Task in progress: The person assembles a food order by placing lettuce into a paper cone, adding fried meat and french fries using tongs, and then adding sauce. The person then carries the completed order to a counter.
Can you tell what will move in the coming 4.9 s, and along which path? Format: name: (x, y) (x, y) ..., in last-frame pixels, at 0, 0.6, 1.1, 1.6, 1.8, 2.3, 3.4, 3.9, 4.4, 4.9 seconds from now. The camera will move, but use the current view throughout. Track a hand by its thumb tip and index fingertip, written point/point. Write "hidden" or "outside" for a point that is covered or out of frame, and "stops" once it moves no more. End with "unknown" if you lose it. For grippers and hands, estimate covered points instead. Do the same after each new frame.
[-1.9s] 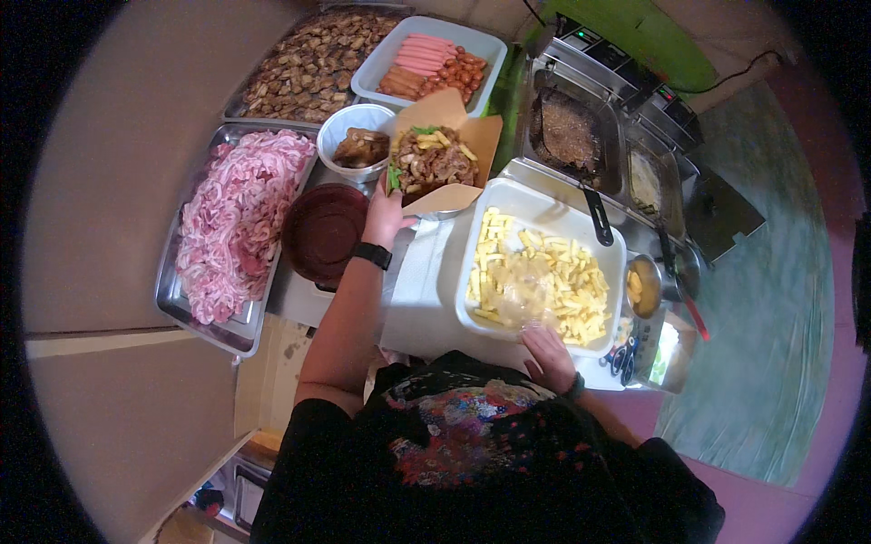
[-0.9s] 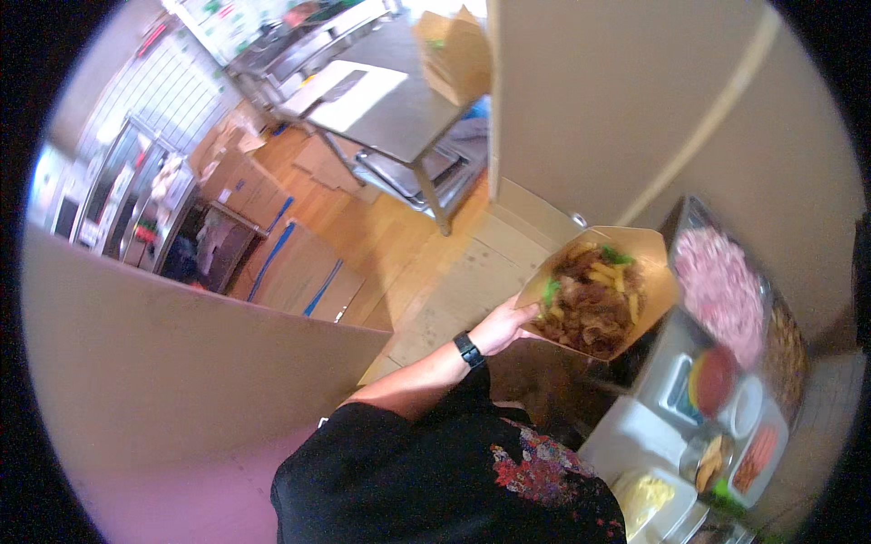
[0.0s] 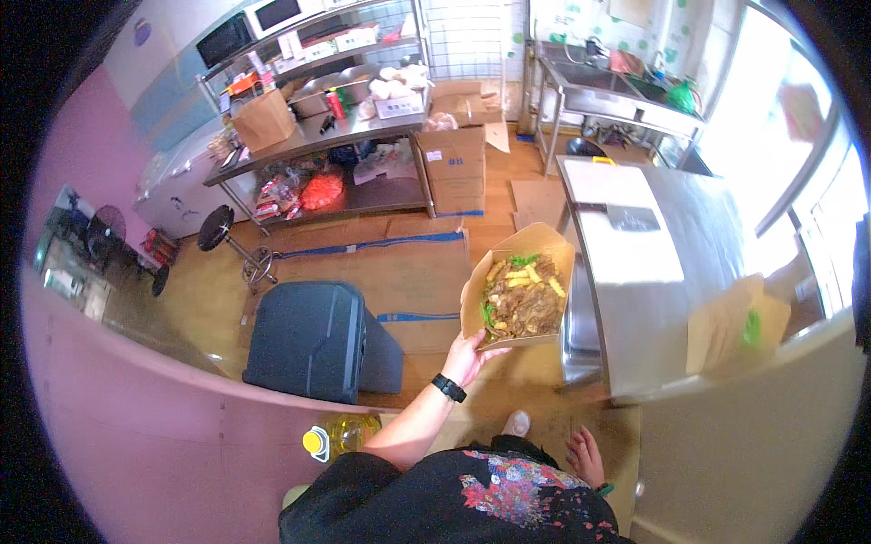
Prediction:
brown paper takeout box of meat and fries: (520, 291) (459, 195) (399, 150) (329, 141) (314, 144) (303, 135) (309, 132) (314, 138) (315, 132) (309, 123)
left hand: (482, 327)/(489, 313) (447, 235)/(443, 228) (397, 182)/(387, 178) (333, 159)/(332, 160) (319, 158)/(320, 158) (302, 150)/(302, 152) (293, 131)/(294, 139) (294, 142)/(293, 149) (296, 139)/(295, 145) (296, 131)/(296, 137)
right hand: (579, 444)/(582, 428) (488, 230)/(504, 220) (405, 160)/(420, 151) (342, 146)/(352, 140) (327, 146)/(336, 138) (307, 137)/(318, 134) (317, 135)/(320, 123) (333, 139)/(334, 131) (344, 135)/(350, 120) (368, 112)/(376, 113)

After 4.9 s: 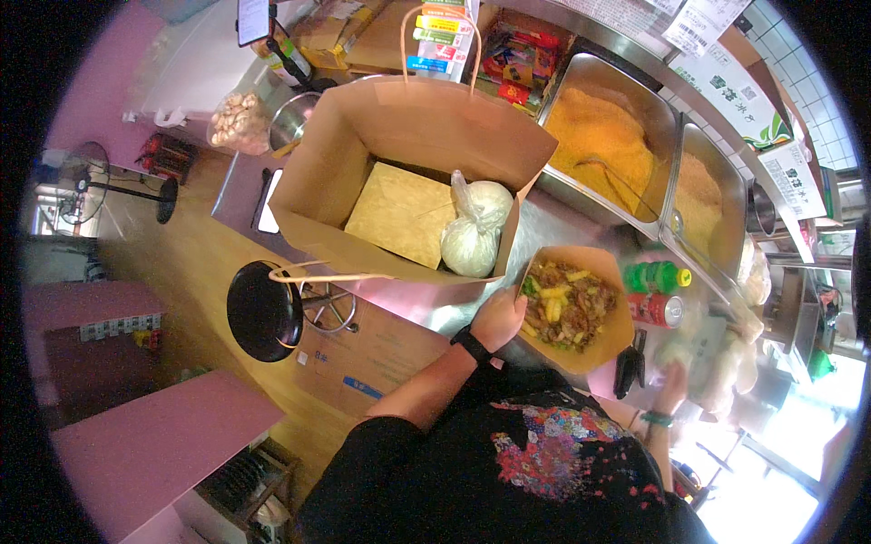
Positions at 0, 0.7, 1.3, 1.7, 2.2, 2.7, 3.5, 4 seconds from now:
brown paper takeout box of meat and fries: (572, 307) (585, 296) (586, 294) (584, 285) (584, 290) (585, 290) (590, 284) (589, 282)
long-handled metal ladle: (697, 249) (699, 251) (707, 247) (711, 235) (692, 245) (700, 245) (704, 251) (705, 251)
left hand: (524, 297)/(516, 302) (523, 283)/(513, 298) (521, 277)/(517, 293) (517, 270)/(511, 285) (521, 271)/(516, 280) (519, 270)/(522, 276) (534, 266)/(537, 269) (540, 269)/(533, 262)
right hand: (672, 365)/(676, 358) (741, 288)/(735, 287) (734, 259)/(722, 256) (714, 253)/(713, 248) (712, 249)/(700, 248) (723, 276)/(711, 266) stops

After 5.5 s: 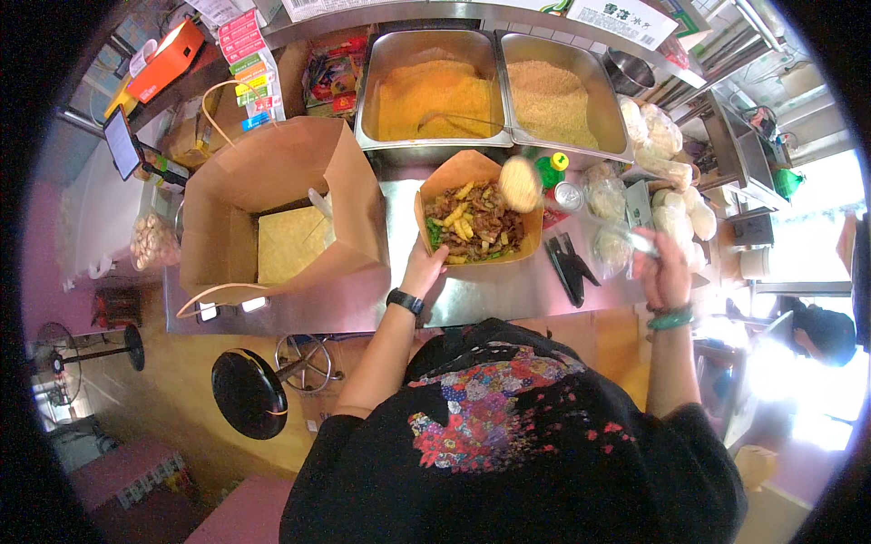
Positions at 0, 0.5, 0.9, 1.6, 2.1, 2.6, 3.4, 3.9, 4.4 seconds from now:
long-handled metal ladle: (572, 211) (585, 202) (590, 122) (572, 136) (572, 136) hidden hidden hidden hidden
left hand: (444, 246)/(435, 230) (442, 249)/(434, 231) (445, 248)/(436, 230) (439, 287)/(430, 266) (443, 333)/(441, 323) (399, 393)/(402, 387) (152, 130)/(142, 115) (175, 68)/(179, 61) (173, 69)/(176, 61)
right hand: (666, 232)/(641, 229) (675, 229)/(651, 222) (649, 149)/(633, 146) (643, 296)/(628, 290) (622, 323)/(581, 313) outside (136, 42)/(149, 48) (156, 41)/(169, 26) (142, 45)/(149, 45)

